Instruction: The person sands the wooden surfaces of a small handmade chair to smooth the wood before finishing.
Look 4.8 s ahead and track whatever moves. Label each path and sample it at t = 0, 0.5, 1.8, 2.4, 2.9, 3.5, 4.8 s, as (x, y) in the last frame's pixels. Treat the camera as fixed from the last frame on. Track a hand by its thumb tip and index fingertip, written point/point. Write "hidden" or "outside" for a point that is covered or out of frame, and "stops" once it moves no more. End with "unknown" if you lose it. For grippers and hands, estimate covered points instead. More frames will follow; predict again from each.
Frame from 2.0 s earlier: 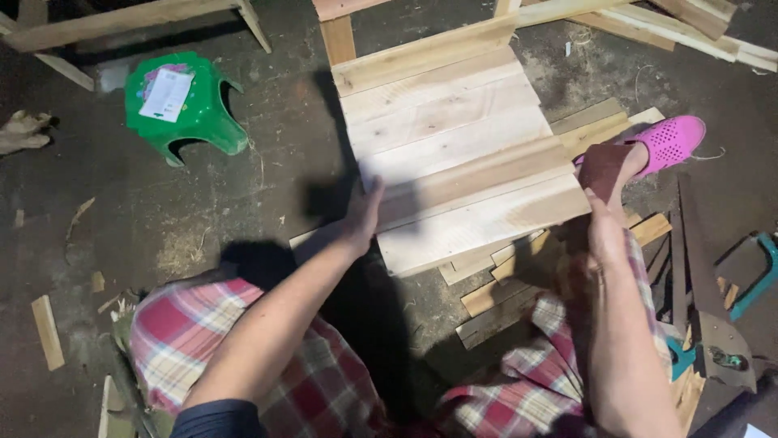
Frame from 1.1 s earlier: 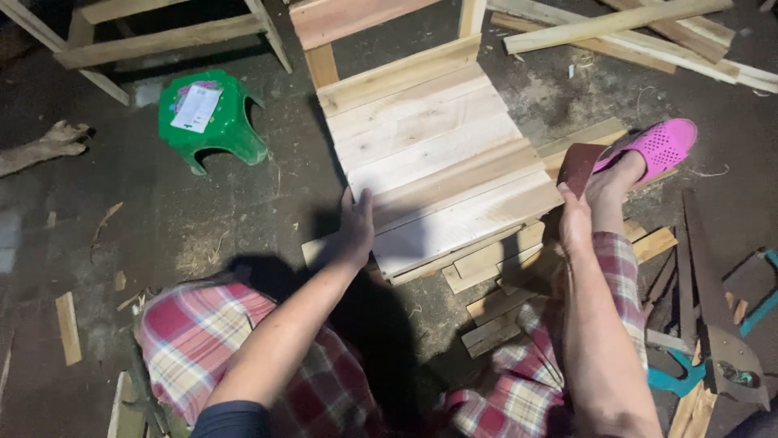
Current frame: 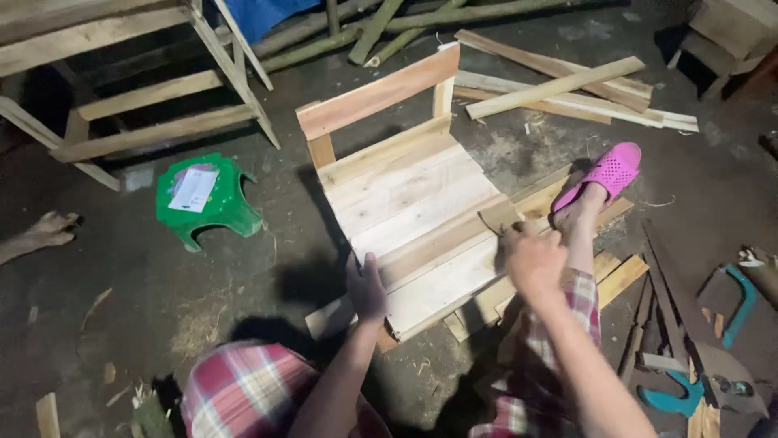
small wooden chair: (411, 204) (412, 202) (410, 193) (407, 194) (416, 189) (401, 189) (412, 189)
sheet of sandpaper: (502, 221) (469, 256) (415, 190) (419, 171) (431, 157) (412, 189) (442, 239)
left hand: (369, 259)/(362, 249) (391, 270)/(369, 247) (428, 193)/(428, 200) (434, 169)/(437, 166) (446, 161)/(452, 162) (431, 193)/(440, 181) (457, 253)/(468, 244)
right hand: (509, 248)/(510, 239) (461, 285)/(470, 264) (466, 216)/(481, 200) (473, 220)/(482, 204) (486, 214)/(494, 205) (509, 207)/(513, 211) (520, 208)/(514, 215)

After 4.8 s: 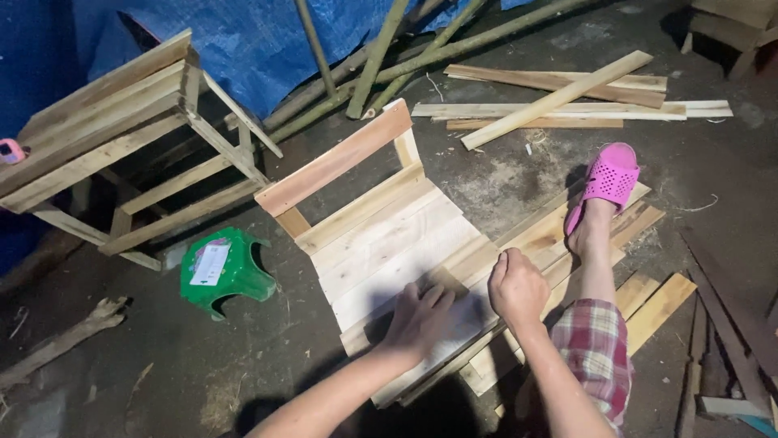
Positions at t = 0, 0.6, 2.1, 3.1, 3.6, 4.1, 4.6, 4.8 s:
small wooden chair: (391, 249) (387, 246) (384, 240) (389, 241) (391, 232) (388, 247) stops
sheet of sandpaper: (425, 298) (447, 255) (380, 259) (325, 263) (375, 220) (256, 323) (412, 232) (363, 255)
left hand: (443, 312)/(453, 301) (466, 254)/(476, 250) (403, 252)/(413, 241) (346, 262)/(360, 242) (390, 223)/(399, 218) (275, 320)/(283, 300) (421, 234)/(437, 224) (373, 263)/(391, 245)

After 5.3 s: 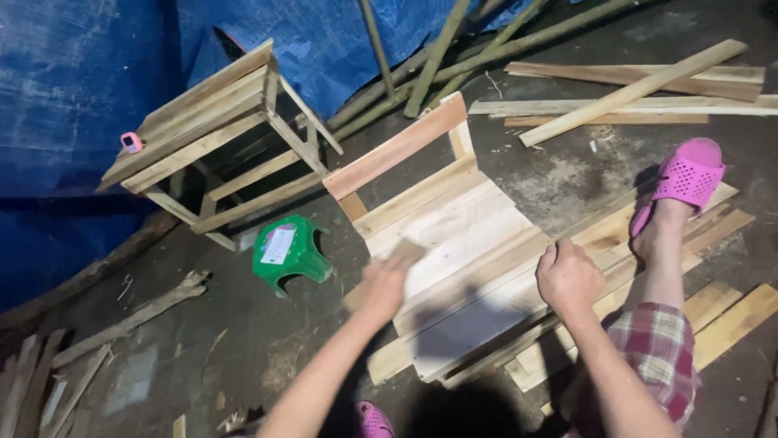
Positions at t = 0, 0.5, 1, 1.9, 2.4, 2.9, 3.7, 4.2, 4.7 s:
sheet of sandpaper: (384, 275) (416, 283) (410, 289) (409, 314) (399, 330) (486, 274) (532, 278) (479, 320) (440, 337)
left hand: (401, 275)/(416, 261) (429, 285)/(450, 271) (434, 296)/(446, 278) (431, 303)/(431, 302) (429, 335)/(438, 319) (492, 271)/(495, 264) (538, 306)/(549, 282) (503, 336)/(521, 312) (445, 365)/(469, 333)
right hand: (549, 248)/(557, 257) (555, 252)/(562, 259) (552, 251)/(560, 259) (552, 253)/(559, 260) (556, 253)/(561, 262) (557, 255)/(560, 262) (583, 263)/(570, 260) (590, 272)/(571, 266) (595, 261)/(569, 260)

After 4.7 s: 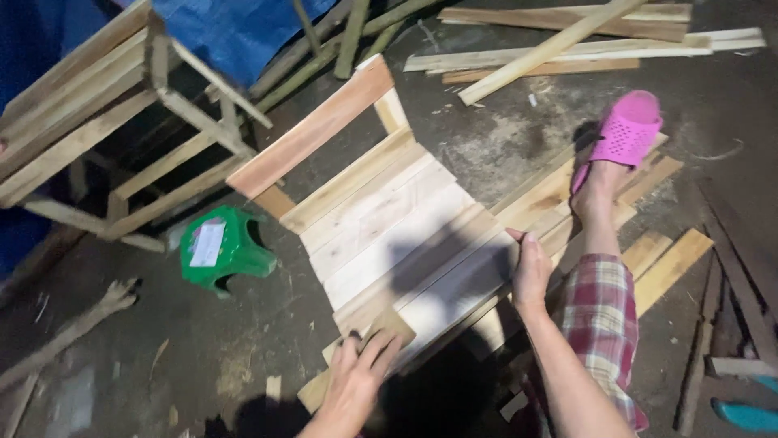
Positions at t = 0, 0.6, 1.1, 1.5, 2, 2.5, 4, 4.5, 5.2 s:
sheet of sandpaper: (372, 341) (377, 340) (449, 236) (340, 325) (399, 209) (398, 205) (429, 282) (394, 237) (409, 244)
left hand: (379, 370)/(402, 332) (394, 355)/(417, 321) (465, 252)/(482, 231) (352, 338)/(379, 308) (411, 220)/(423, 198) (411, 214)/(418, 195) (425, 303)/(442, 279) (392, 242)/(370, 221) (396, 236)/(393, 234)
right hand: (531, 237)/(507, 236) (523, 241)/(500, 235) (519, 240)/(501, 233) (516, 244)/(499, 236) (520, 246)/(504, 236) (514, 253)/(501, 243) stops

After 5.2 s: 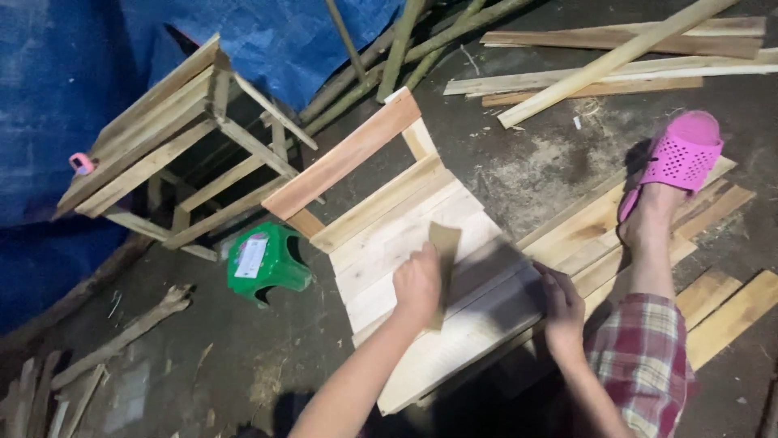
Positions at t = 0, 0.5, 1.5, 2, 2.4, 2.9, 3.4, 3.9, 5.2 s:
small wooden chair: (407, 243) (407, 242) (408, 245) (410, 243) (412, 243) (408, 242) (407, 237) (392, 271) (417, 261)
sheet of sandpaper: (440, 268) (407, 311) (452, 277) (391, 342) (415, 272) (369, 296) (402, 348) (419, 415) (441, 412)
left hand: (427, 259)/(424, 257) (427, 349)/(406, 307) (449, 294)/(455, 280) (388, 349)/(396, 332) (419, 287)/(425, 265) (373, 305)/(378, 298) (396, 362)/(393, 369) (393, 426)/(395, 418) (401, 345)/(376, 316)
right hand: (550, 282)/(536, 267) (548, 279)/(534, 262) (556, 280)/(542, 264) (558, 284)/(542, 266) (558, 284)/(543, 267) (558, 285)/(541, 266) (556, 284)/(541, 265) (473, 415)/(464, 377) (480, 407)/(453, 384)

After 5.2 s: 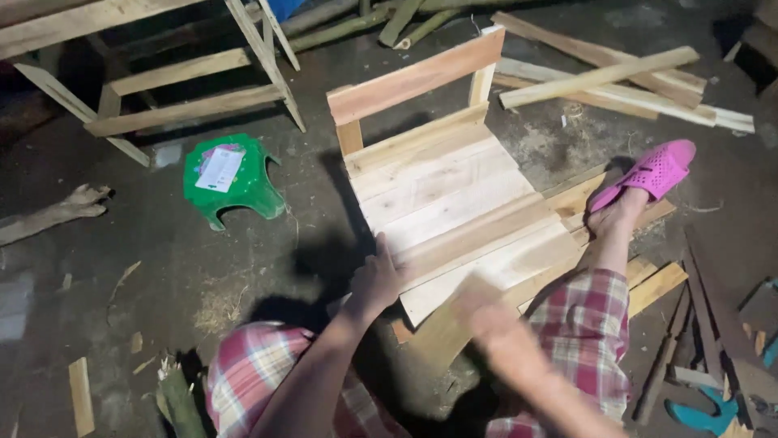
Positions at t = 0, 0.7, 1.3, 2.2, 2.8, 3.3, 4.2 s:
sheet of sandpaper: (455, 321) (483, 286) (486, 312) (480, 356) (496, 321) (484, 315) (501, 310)
left hand: (406, 268)/(380, 240) (409, 267)/(384, 238) (478, 322)/(459, 324) (498, 341)/(500, 309) (479, 306)/(480, 298) (471, 309)/(468, 303) (493, 315)/(500, 294)
right hand: (492, 316)/(469, 298) (505, 298)/(488, 300) (487, 335)/(470, 332) (487, 359)/(479, 339) (494, 331)/(484, 322) (498, 323)/(493, 320) (522, 310)/(484, 304)

